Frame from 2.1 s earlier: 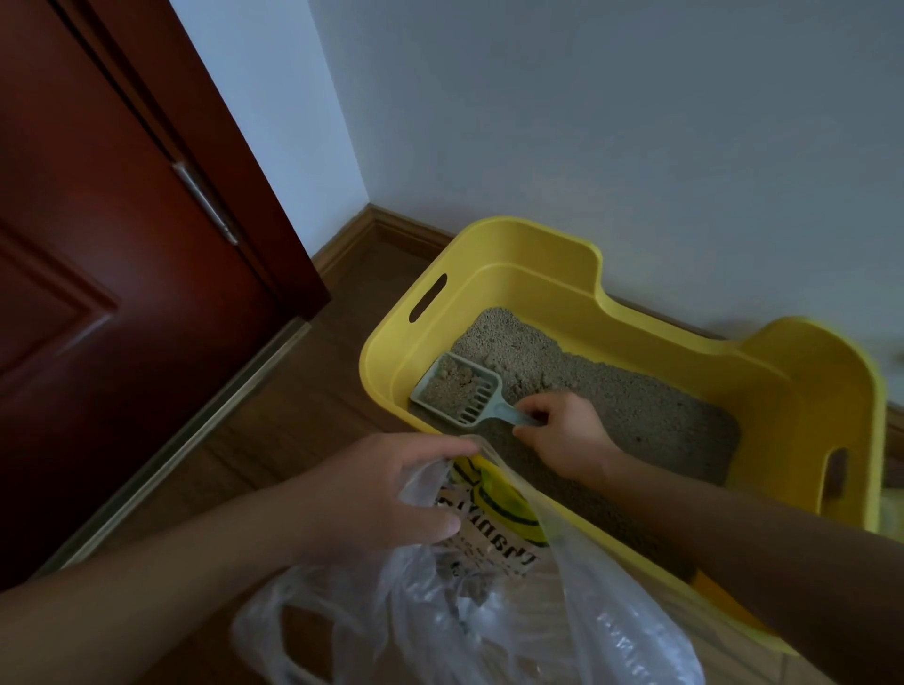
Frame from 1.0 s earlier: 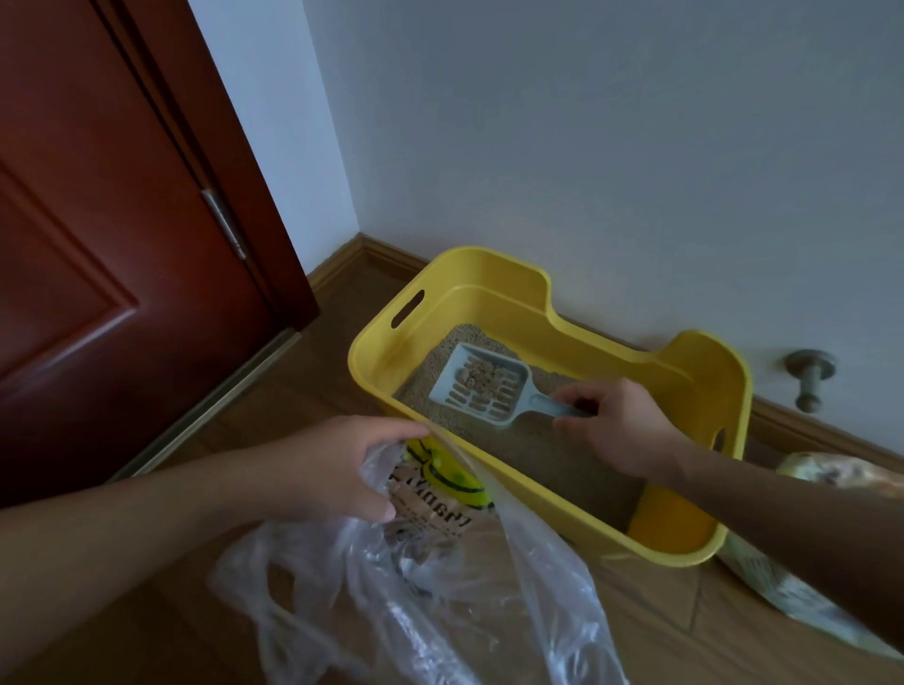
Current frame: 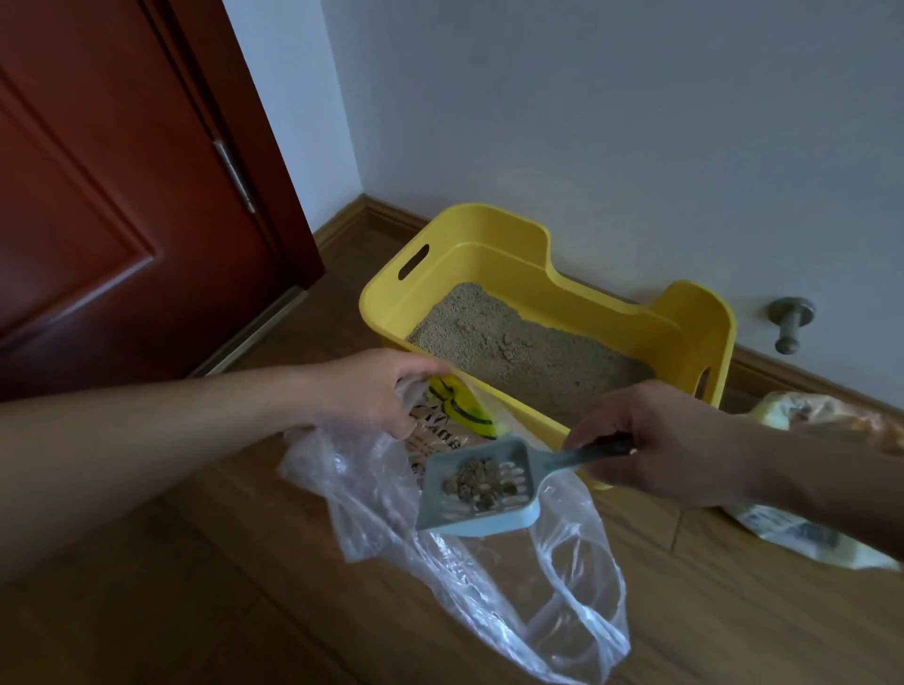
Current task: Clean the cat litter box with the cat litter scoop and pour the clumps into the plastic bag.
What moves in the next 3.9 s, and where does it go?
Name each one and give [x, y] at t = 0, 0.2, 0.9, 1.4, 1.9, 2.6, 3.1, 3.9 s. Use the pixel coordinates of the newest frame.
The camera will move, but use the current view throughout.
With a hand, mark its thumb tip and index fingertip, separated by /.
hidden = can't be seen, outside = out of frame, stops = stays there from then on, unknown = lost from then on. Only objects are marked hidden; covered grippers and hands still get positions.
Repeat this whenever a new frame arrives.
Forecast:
light blue litter scoop: [497, 483] [484, 487] [464, 477] [467, 478] [488, 478] [549, 362] [591, 367] [537, 351]
translucent plastic bag with yellow print: [466, 523] [463, 529] [451, 533] [457, 531] [465, 516] [461, 484] [451, 462] [439, 433]
left hand: [407, 429]/[454, 363] [406, 437]/[458, 369] [404, 440]/[458, 371] [405, 442]/[456, 376] [405, 424]/[461, 369] [410, 408]/[461, 347] [426, 393]/[464, 336] [427, 381]/[456, 337]
right hand: [585, 464]/[560, 462] [563, 453]/[537, 456] [545, 441]/[521, 451] [545, 439]/[540, 463] [576, 446]/[544, 433] [630, 380]/[609, 362] [659, 374]/[641, 381] [580, 350]/[565, 352]

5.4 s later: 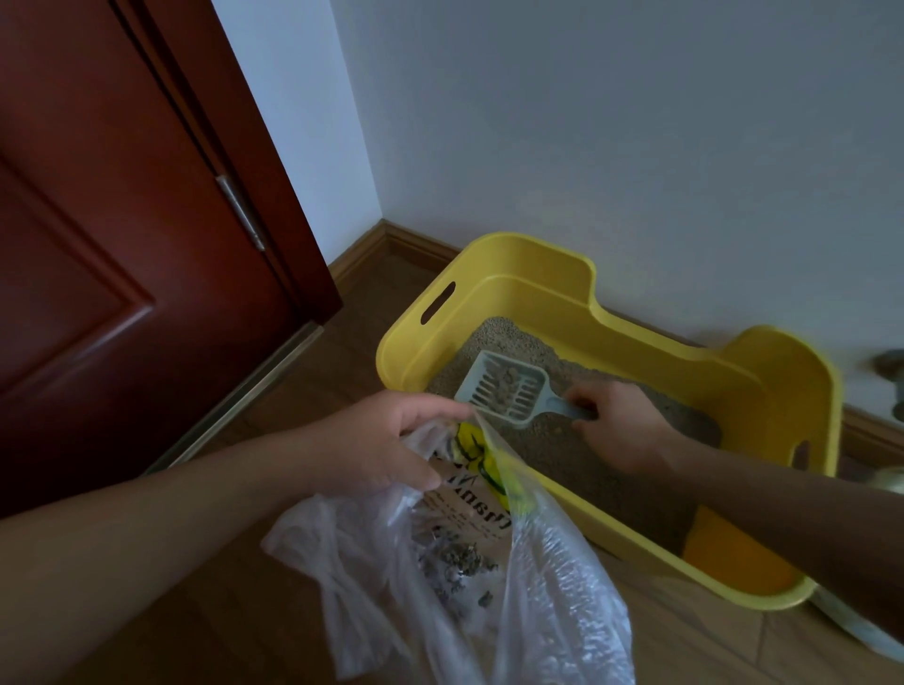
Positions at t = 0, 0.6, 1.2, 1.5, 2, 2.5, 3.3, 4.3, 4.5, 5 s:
light blue litter scoop: [516, 391] [545, 397] [588, 513] [535, 598] [509, 593] [535, 582] [633, 407] [540, 363] [520, 354] [506, 352]
translucent plastic bag with yellow print: [466, 562] [473, 587] [499, 626] [504, 643] [517, 633] [510, 626] [488, 574] [475, 515] [471, 514] [478, 526]
left hand: [442, 487]/[481, 413] [428, 508]/[471, 421] [430, 511]/[477, 418] [439, 517]/[494, 434] [427, 517]/[477, 432] [418, 504]/[481, 428] [444, 494]/[474, 416] [463, 439]/[492, 393] stops
right hand: [583, 418]/[563, 412] [642, 422]/[607, 417] [717, 513]/[669, 504] [652, 548]/[604, 549] [614, 517]/[574, 534] [637, 515]/[613, 534] [715, 433]/[696, 441] [585, 375]/[579, 381] [563, 370]/[555, 370] [567, 379]/[542, 368]

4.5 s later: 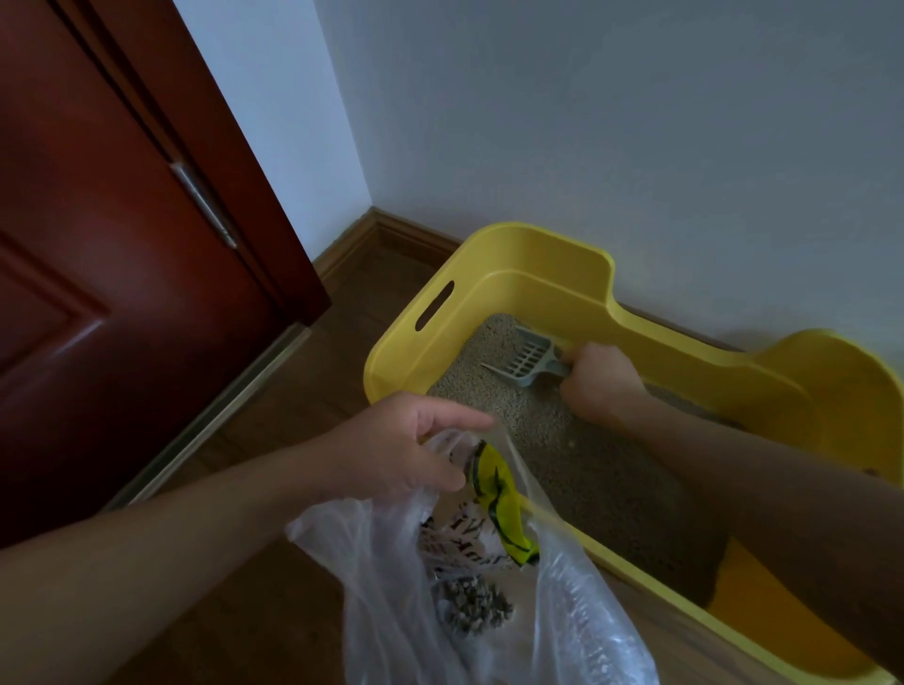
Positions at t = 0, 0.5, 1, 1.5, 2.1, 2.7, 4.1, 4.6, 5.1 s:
light blue litter scoop: [528, 359] [513, 359] [579, 375] [615, 461] outside outside [556, 379] [553, 396] [553, 396]
translucent plastic bag with yellow print: [477, 579] [487, 597] [501, 638] outside outside outside [468, 599] [475, 608] outside
left hand: [464, 487]/[499, 419] [469, 491]/[507, 419] [452, 521]/[491, 426] [440, 607]/[473, 455] [411, 632]/[481, 476] [408, 603]/[478, 468] [426, 529]/[491, 432] [420, 541]/[488, 434] [422, 591]/[505, 454]
right hand: [577, 378]/[568, 377] [583, 389]/[553, 375] [658, 402]/[626, 394] [742, 468]/[687, 441] [684, 613]/[635, 642] [661, 574]/[639, 612] [580, 423]/[582, 424] [553, 431]/[551, 419] [577, 447]/[575, 409]

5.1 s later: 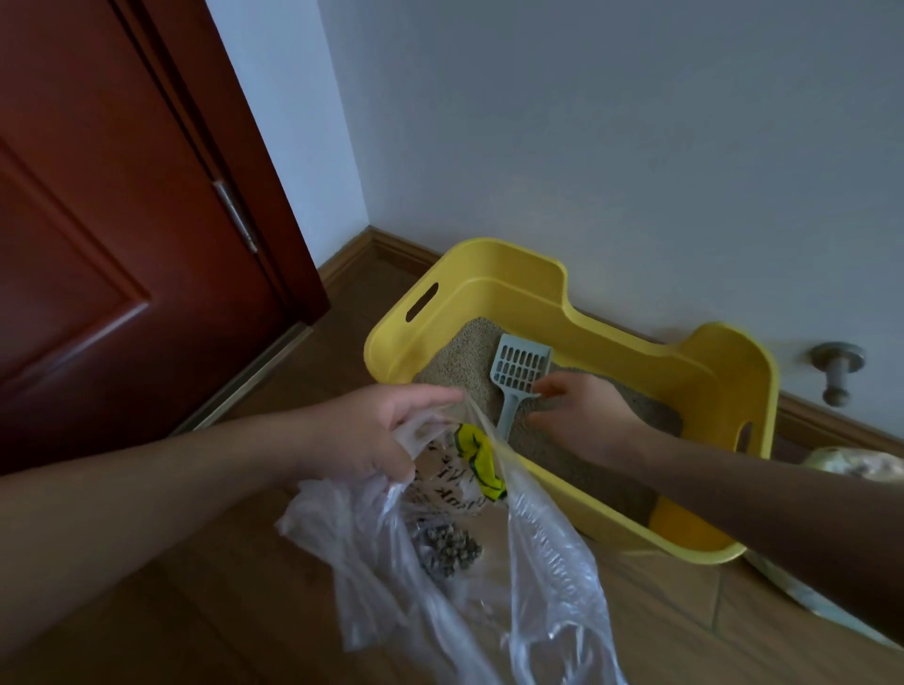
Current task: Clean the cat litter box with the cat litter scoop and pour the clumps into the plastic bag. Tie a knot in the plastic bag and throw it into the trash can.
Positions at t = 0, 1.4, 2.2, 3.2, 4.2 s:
translucent plastic bag with yellow print: [459, 548] [488, 591] [459, 543] [468, 495] [455, 537]
left hand: [410, 483]/[472, 393] [435, 472]/[467, 411] [436, 376]/[454, 372] [465, 356]/[493, 345] [459, 265]/[497, 340]
right hand: [532, 406]/[532, 381] [567, 572]/[534, 601] [534, 450]/[546, 413] [551, 317]/[535, 330] [448, 391]/[455, 387]

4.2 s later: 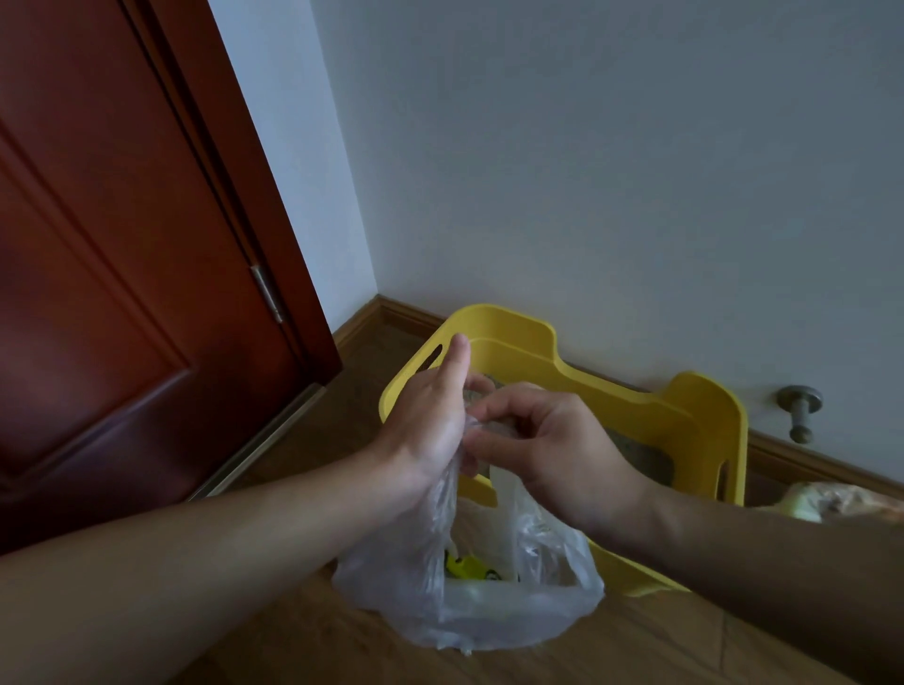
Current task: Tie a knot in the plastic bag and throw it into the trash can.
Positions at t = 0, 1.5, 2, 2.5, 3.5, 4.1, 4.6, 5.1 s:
translucent plastic bag with yellow print: [469, 562] [509, 549] [474, 560] [471, 562] [415, 465] [416, 476] [431, 501] [440, 520]
left hand: [464, 336]/[496, 394] [492, 439]/[483, 437] [497, 456]/[492, 447] [499, 456]/[499, 441] [326, 382]/[324, 398] [309, 385]/[311, 392] [368, 369]/[363, 358] [429, 373]/[413, 358]
right hand: [459, 437]/[464, 433] [494, 442]/[493, 454] [509, 431]/[540, 469] [496, 451]/[517, 470] [585, 359]/[594, 373] [590, 365]/[594, 376] [585, 345]/[590, 343] [555, 369]/[554, 354]

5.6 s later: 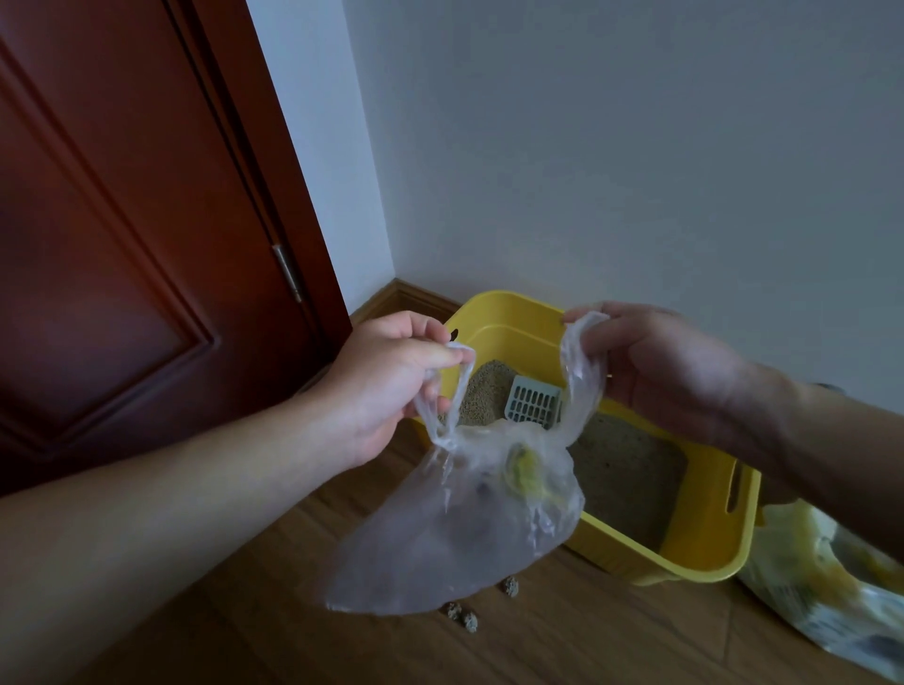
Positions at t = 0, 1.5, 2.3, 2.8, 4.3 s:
translucent plastic bag with yellow print: [466, 516] [478, 158] hidden hidden hidden
left hand: [461, 358]/[447, 340] [526, 184]/[445, 57] unknown
right hand: [572, 358]/[557, 339] outside/[548, 60] unknown

